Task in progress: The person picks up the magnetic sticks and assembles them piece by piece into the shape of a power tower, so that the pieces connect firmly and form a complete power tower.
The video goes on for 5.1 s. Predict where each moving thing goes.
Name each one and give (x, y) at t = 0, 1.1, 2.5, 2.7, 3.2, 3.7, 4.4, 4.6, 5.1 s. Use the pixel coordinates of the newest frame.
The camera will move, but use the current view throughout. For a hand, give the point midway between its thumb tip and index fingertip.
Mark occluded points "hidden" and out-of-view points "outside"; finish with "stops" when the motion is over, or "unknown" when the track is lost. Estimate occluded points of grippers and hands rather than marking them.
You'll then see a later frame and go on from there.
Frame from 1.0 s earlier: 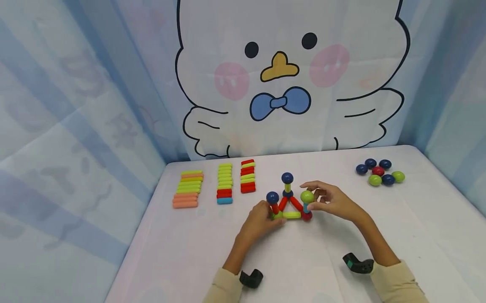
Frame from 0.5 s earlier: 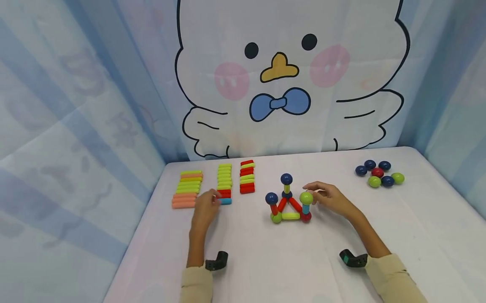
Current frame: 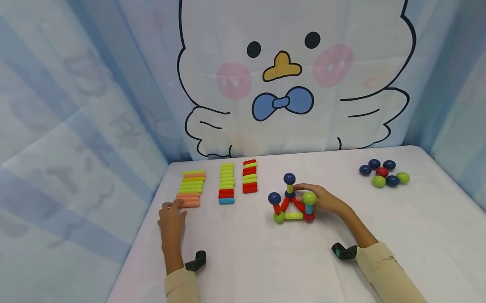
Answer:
magnetic stick-and-ball tower: (292, 204) (284, 214) (285, 215) (286, 215) (292, 203) (294, 203) (280, 210) stops
long peach magnetic stick: (190, 205) (253, 198) (279, 209) (280, 208) (291, 195) (295, 195) (286, 204) stops
long peach magnetic stick: (189, 199) (189, 199) (189, 199) (189, 199) (194, 201) (189, 205) (255, 197) (263, 196) (273, 199)
left hand: (186, 205) (254, 199) (272, 206) (255, 197) (192, 201) (187, 202) (258, 198) (264, 199) (271, 202)
right hand: (295, 193) (287, 202) (285, 202) (288, 203) (304, 196) (307, 207) (296, 225) stops

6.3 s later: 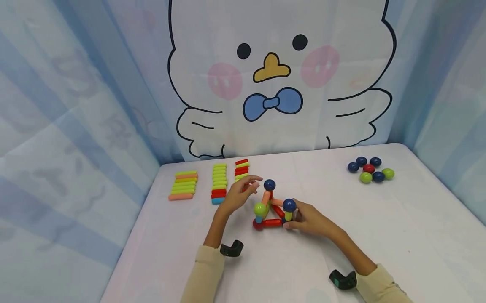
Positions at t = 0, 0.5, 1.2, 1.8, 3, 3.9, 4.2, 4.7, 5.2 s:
magnetic stick-and-ball tower: (273, 209) (273, 208) (283, 196) (280, 204) (278, 205) stops
long peach magnetic stick: (277, 202) (277, 202) (284, 202) (289, 202) (287, 204) stops
long peach magnetic stick: (266, 199) (266, 197) (280, 189) (278, 193) stops
long peach magnetic stick: (181, 197) (181, 197) (184, 202) (216, 204) (263, 206) (267, 204) (267, 203) (268, 205) (267, 207)
short blue magnetic stick: (218, 201) (218, 201) (218, 201) (218, 201) (218, 201) (218, 201) (219, 202) (221, 202) (240, 188)
left hand: (262, 181) (202, 191) (182, 201) (220, 201) (269, 202) (262, 199) (237, 194) (224, 203) (242, 190)
right hand: (285, 217) (285, 220) (293, 214) (286, 223) (283, 223) (283, 223) stops

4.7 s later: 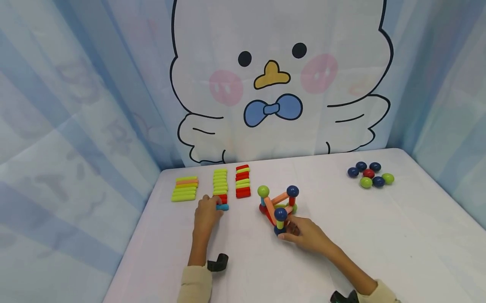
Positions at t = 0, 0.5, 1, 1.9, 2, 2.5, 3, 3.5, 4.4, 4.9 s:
magnetic stick-and-ball tower: (279, 210) (278, 212) (274, 216) (276, 217) (276, 217) (279, 213) (282, 211) (279, 222) (280, 231) (280, 230)
long peach magnetic stick: (289, 210) (288, 212) (284, 211) (283, 212) (284, 212) (288, 209) (291, 208) (283, 214) stops
long peach magnetic stick: (279, 199) (278, 201) (274, 206) (274, 207) (275, 207) (277, 205) (279, 204) hidden hidden hidden
long peach magnetic stick: (270, 210) (270, 213) (269, 221) (271, 223) (271, 224) (277, 220) (282, 219) (284, 229) (289, 231) (289, 231)
short blue magnetic stick: (222, 207) (242, 194) (258, 186) (271, 200) (272, 199) (275, 198) (278, 197) (270, 212) (272, 225) (274, 226)
short red magnetic stick: (224, 201) (224, 201) (224, 201) (224, 201) (224, 201) (222, 202) (220, 203) (223, 205) (266, 195) (280, 207)
left hand: (225, 208) (243, 195) (261, 187) (272, 199) (271, 196) (236, 190) (218, 202) (226, 207) (268, 197) (280, 204)
right hand: (281, 230) (283, 231) (285, 235) (284, 234) (284, 234) (290, 229) (292, 221) (291, 228) (293, 225) (294, 222)

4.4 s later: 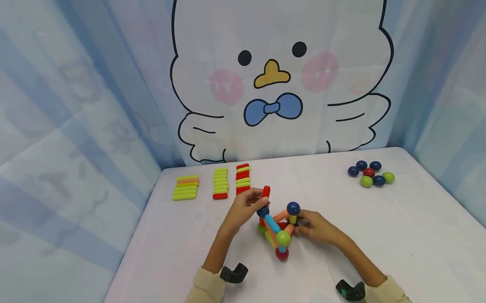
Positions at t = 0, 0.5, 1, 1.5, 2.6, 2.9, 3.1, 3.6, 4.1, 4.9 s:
magnetic stick-and-ball tower: (279, 230) (280, 229) (280, 229) (279, 230) (281, 213) (282, 209) (283, 209) (284, 208) (284, 207) (280, 208)
long peach magnetic stick: (289, 230) (289, 230) (289, 230) (288, 233) (282, 221) stops
short blue magnetic stick: (272, 224) (273, 225) (273, 227) (270, 225) (270, 203) (275, 192) (274, 192) (272, 196) stops
short red magnetic stick: (266, 194) (280, 206) (280, 210) (278, 212) (285, 199) stops
short red magnetic stick: (220, 196) (220, 196) (220, 196) hidden (258, 190) (270, 200) (274, 199) (282, 207) stops
left hand: (268, 196) (280, 203) (280, 207) (236, 195) (260, 192) (273, 201) (276, 201) (281, 207) (279, 207) (272, 205)

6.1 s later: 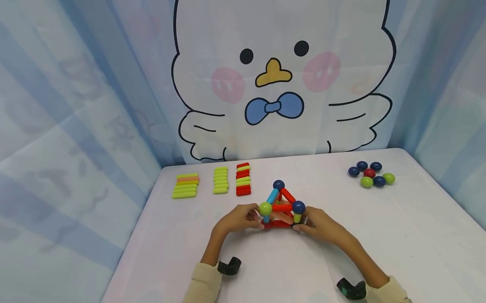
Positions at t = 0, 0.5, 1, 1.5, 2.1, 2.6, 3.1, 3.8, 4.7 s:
magnetic stick-and-ball tower: (281, 207) (281, 207) (279, 209) (278, 215) (276, 221) (277, 220) (277, 219) (283, 201) (283, 199)
long peach magnetic stick: (283, 217) (282, 217) (282, 219) (281, 224) (281, 229) (281, 229) (281, 228) (285, 211) (284, 209)
short blue magnetic stick: (273, 196) (272, 196) (270, 199) (267, 205) (263, 214) (264, 213) (266, 209) (274, 191) (274, 189)
short red magnetic stick: (288, 196) (288, 195) (285, 196) (281, 200) (277, 206) (278, 206) (281, 204) (289, 189) (289, 188)
short red magnetic stick: (283, 208) (282, 207) (282, 210) (280, 214) (279, 221) (280, 221) (280, 220) (285, 202) (284, 199)
short lime magnetic stick: (220, 191) (220, 191) (220, 199) (249, 185) (260, 187) (262, 190) (267, 185) (279, 170) (279, 169)
short lime magnetic stick: (220, 186) (220, 186) (220, 186) (220, 186) (220, 186) (220, 186) (224, 187) (238, 194) (266, 190)
left hand: (262, 218) (218, 195) (222, 199) (251, 188) (263, 190) (240, 186) (226, 190) (241, 195) (269, 190)

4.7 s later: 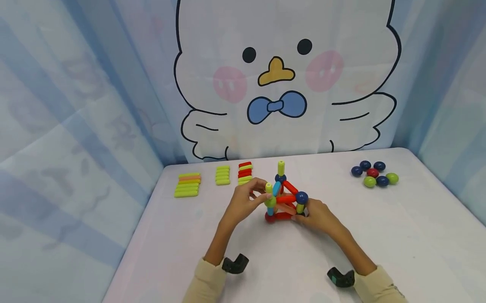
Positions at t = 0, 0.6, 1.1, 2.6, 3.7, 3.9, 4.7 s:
long peach magnetic stick: (286, 209) (286, 209) (286, 205) (278, 202) (275, 204) (274, 205) (280, 211)
short red magnetic stick: (286, 199) (286, 199) (287, 197) (278, 192) (277, 194) (277, 195) (280, 201)
short lime magnetic stick: (281, 168) (281, 168) (288, 166) (296, 169) (297, 173) stops
short lime magnetic stick: (269, 190) (270, 190) (271, 185) (268, 175) (266, 174) (266, 175) (268, 183)
short lime magnetic stick: (222, 182) (222, 182) (227, 182) (246, 198) (284, 194) (284, 195) (294, 199)
left hand: (271, 189) (272, 189) (233, 181) (249, 198) (284, 194) (272, 189) (272, 190)
right hand: (297, 214) (297, 213) (297, 212) (287, 216) (284, 217) (284, 218) (335, 184)

